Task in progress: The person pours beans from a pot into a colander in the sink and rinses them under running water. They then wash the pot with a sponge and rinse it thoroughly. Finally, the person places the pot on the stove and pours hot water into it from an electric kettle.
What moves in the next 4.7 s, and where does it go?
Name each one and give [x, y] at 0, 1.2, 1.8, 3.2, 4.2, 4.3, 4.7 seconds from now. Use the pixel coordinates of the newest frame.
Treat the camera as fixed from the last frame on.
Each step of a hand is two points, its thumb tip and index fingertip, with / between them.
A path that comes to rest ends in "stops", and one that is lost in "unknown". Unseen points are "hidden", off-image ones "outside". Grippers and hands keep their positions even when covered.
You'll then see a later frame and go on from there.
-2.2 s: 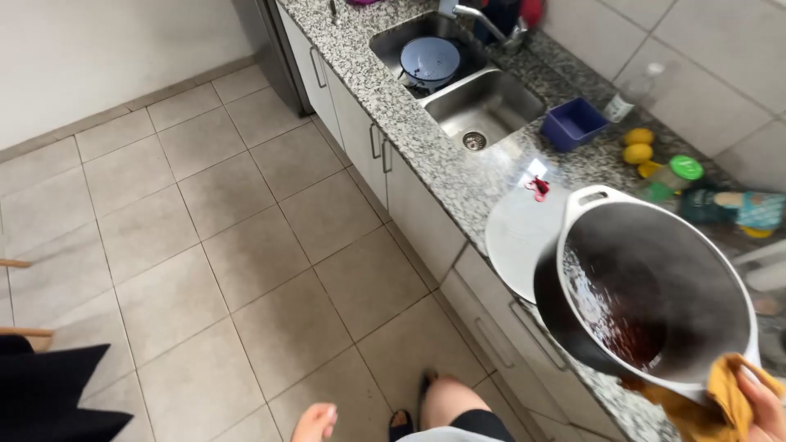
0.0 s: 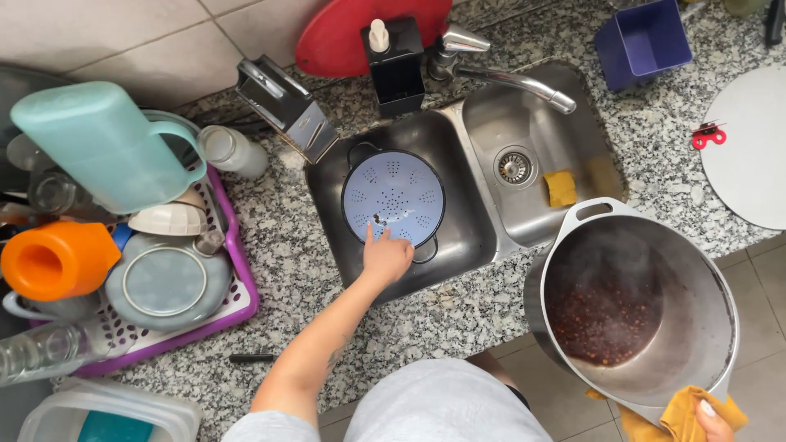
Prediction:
metal cooking pot: [632, 307] [485, 233] [419, 201] [499, 206] [640, 140] [645, 139] [626, 156]
yellow cloth: [682, 417] [560, 277] [458, 208] [569, 247] [681, 192] [684, 193] [674, 209]
chrome faucet: [510, 80] [510, 80] [510, 80] [510, 80] [494, 96] [501, 95] [512, 94]
brown beans: [602, 319] [476, 238] [429, 194] [395, 209] stops
left hand: [410, 248]/[407, 244] [356, 263]/[366, 260] [347, 329]/[348, 323] [394, 238]/[394, 229] [461, 52]/[446, 30] [464, 57]/[451, 29] [478, 62]/[466, 32]
right hand: [727, 441]/[719, 408] [554, 260]/[567, 235] [442, 195]/[455, 196] [571, 224]/[577, 218] [696, 171]/[700, 169] [698, 174]/[703, 171] [688, 187]/[690, 184]

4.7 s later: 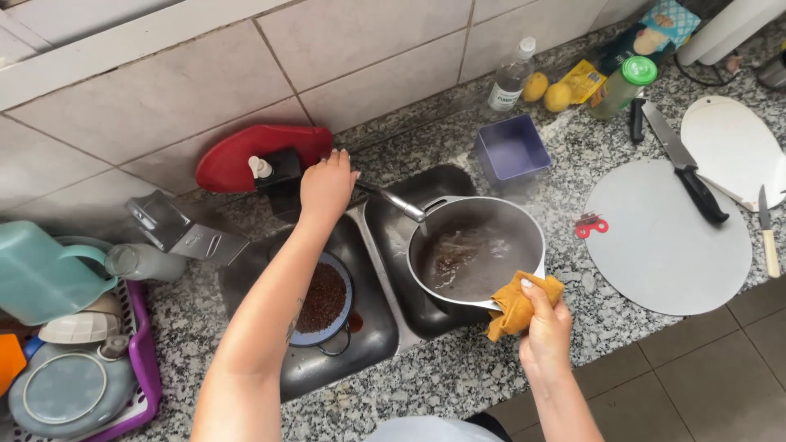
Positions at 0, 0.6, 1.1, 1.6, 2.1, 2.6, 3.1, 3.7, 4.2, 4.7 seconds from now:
metal cooking pot: [475, 253] [428, 266] [452, 247] [404, 308] [232, 346] [164, 341] [175, 349] [448, 371] [583, 342] [453, 309]
yellow cloth: [521, 303] [496, 310] [515, 301] [495, 351] [332, 330] [269, 320] [282, 325] [541, 420] [610, 406] [486, 369]
chrome faucet: [388, 196] [387, 194] [386, 196] [376, 193] [376, 193] [376, 193] [376, 193] [376, 193] [374, 192] [305, 207]
left hand: [356, 172]/[342, 149] [350, 170]/[343, 151] [345, 167]/[343, 152] [293, 246]/[305, 222] outside outside outside [262, 437]/[281, 426] [419, 227]/[416, 198] [297, 252]/[289, 255]
right hand: [527, 283]/[535, 278] [495, 292]/[490, 278] [514, 288]/[517, 263] [494, 333]/[498, 308] [320, 319]/[327, 313] [262, 347]/[270, 351] [274, 350]/[289, 360] [543, 405]/[552, 367] [633, 389]/[626, 376] [467, 400]/[492, 383]

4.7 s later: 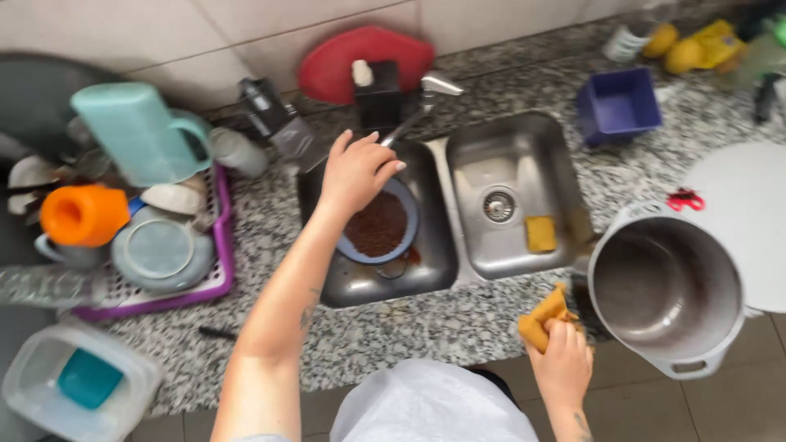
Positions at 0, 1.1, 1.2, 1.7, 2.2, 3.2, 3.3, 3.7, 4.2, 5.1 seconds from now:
metal cooking pot: [661, 290] [661, 290] [661, 290] [661, 290] [661, 290] [661, 290] [661, 290] [661, 290] [661, 290] [641, 277]
yellow cloth: [547, 318] [509, 285] [509, 285] [509, 285] [509, 285] [509, 285] [509, 285] [509, 285] [537, 307] [669, 364]
chrome faucet: [407, 124] [399, 139] [393, 138] stops
left hand: [397, 164]/[386, 166] [340, 250]/[323, 244] [338, 247]/[326, 240] [337, 237]/[333, 229] [325, 199]/[331, 188] [394, 227]/[387, 203] [395, 240]/[396, 217] [341, 235]/[348, 226] [366, 263]/[371, 246] [495, 305]/[501, 299]
right hand: [521, 342]/[551, 331] [426, 106]/[432, 72] [426, 112]/[429, 55] [395, 233]/[389, 219] [408, 234]/[419, 226] [393, 254]/[402, 250] [391, 252]/[402, 249] [407, 259]/[416, 251] [508, 341]/[508, 317] [698, 356]/[687, 353]

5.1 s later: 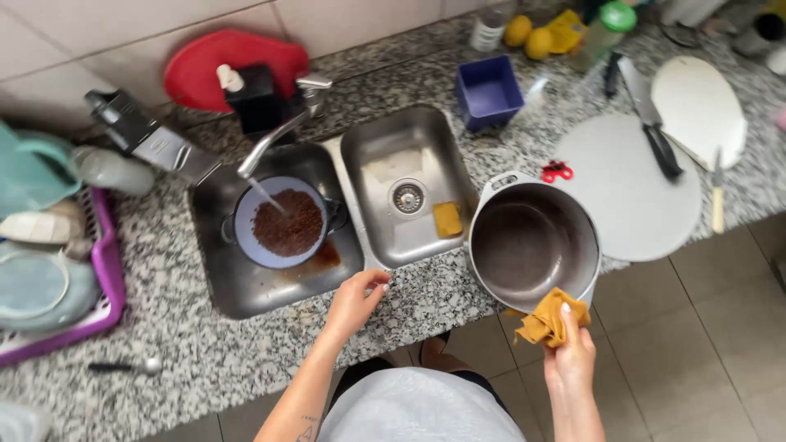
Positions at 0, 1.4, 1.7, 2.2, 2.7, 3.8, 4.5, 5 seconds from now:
metal cooking pot: [533, 246] [405, 172] stops
yellow cloth: [551, 319] [518, 227] [534, 218] stops
blue colander: [281, 222] [281, 222] [279, 222] [274, 217] [274, 217] [274, 217] [292, 230] [292, 237]
chrome faucet: [273, 138] [273, 138] [273, 138] [273, 138] [275, 121] [364, 129] stops
steel wool scrubber: hidden hidden hidden hidden [353, 169] [249, 107] [405, 173] [412, 179]
brown beans: [287, 223] [287, 223] [277, 216] [263, 200] [263, 200] [263, 200] [291, 223] [289, 237]
left hand: [383, 287]/[390, 281] [320, 199]/[323, 197] [335, 187]/[332, 188] [320, 177]/[323, 180] [253, 153]/[249, 148] [205, 96]/[219, 79] [252, 228]/[246, 224] [249, 213]/[252, 208]
right hand: [567, 306]/[563, 306] [496, 226]/[516, 206] [535, 235]/[567, 210] [449, 192]/[447, 180] [349, 162]/[357, 152] [244, 102]/[257, 104] [398, 170]/[409, 164] [409, 176]/[419, 168]

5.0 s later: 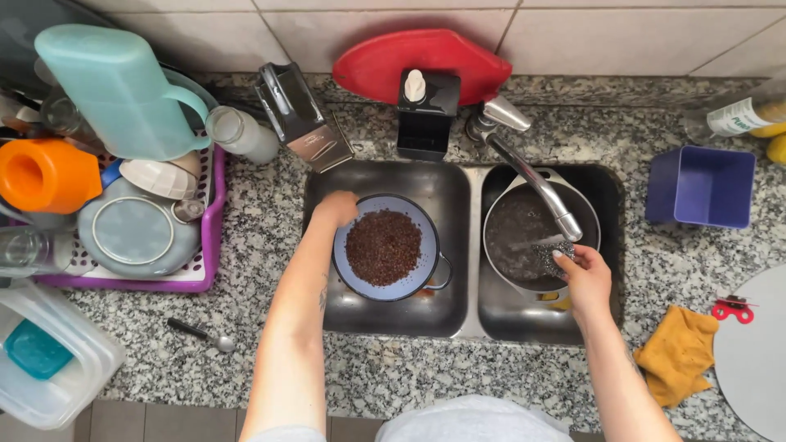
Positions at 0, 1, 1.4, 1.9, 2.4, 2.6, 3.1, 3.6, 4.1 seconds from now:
metal cooking pot: [539, 235] [539, 235] [539, 235] [542, 245] [545, 240] [547, 238] [551, 233] [558, 257] [559, 256]
chrome faucet: [533, 182] [441, 157] [435, 167] stops
steel wool scrubber: [556, 257] [534, 225] [549, 219] [494, 228] [485, 257] [500, 215] [488, 226] [506, 231] [479, 251]
left hand: [354, 210]/[356, 201] [476, 217]/[453, 219] [506, 271]/[494, 279] [502, 280]/[494, 284] [513, 286]/[505, 291] [519, 292]/[511, 296] [521, 278]/[515, 280] [507, 203]/[516, 203] [504, 199]/[504, 207]
right hand: [556, 254]/[569, 247] [523, 227]/[535, 218] [541, 236]/[539, 224] [489, 234]/[493, 228] [495, 262]/[485, 253] [491, 226]/[493, 217] [495, 236]/[493, 225] [503, 231]/[505, 231] [481, 254]/[478, 246]

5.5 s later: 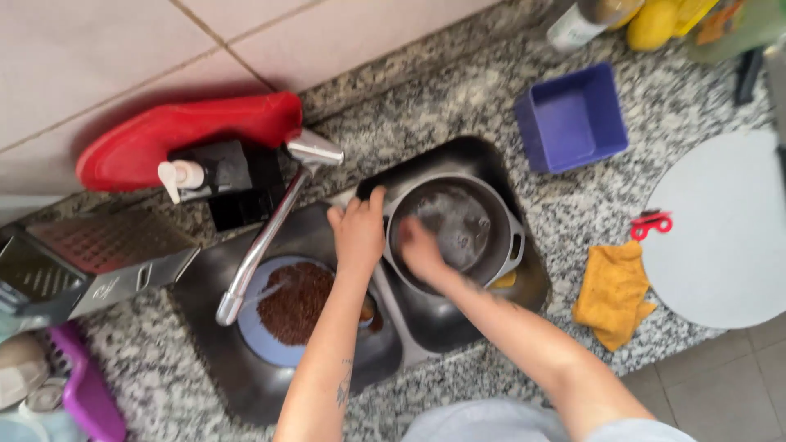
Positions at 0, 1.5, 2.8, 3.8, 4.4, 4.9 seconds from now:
metal cooking pot: [452, 233] [457, 266] [467, 266] [476, 254] [467, 257] [464, 251]
steel wool scrubber: [407, 231] [487, 280] [479, 287] [500, 256] [439, 231] [467, 218]
left hand: [370, 221]/[380, 195] [385, 230]/[385, 214] [350, 359]/[356, 358] [356, 356]/[357, 357] stops
right hand: [408, 244]/[405, 235] [489, 284]/[481, 285] [479, 305]/[480, 305] [502, 252]/[506, 255] [446, 246]/[440, 241] [474, 239]/[463, 231]

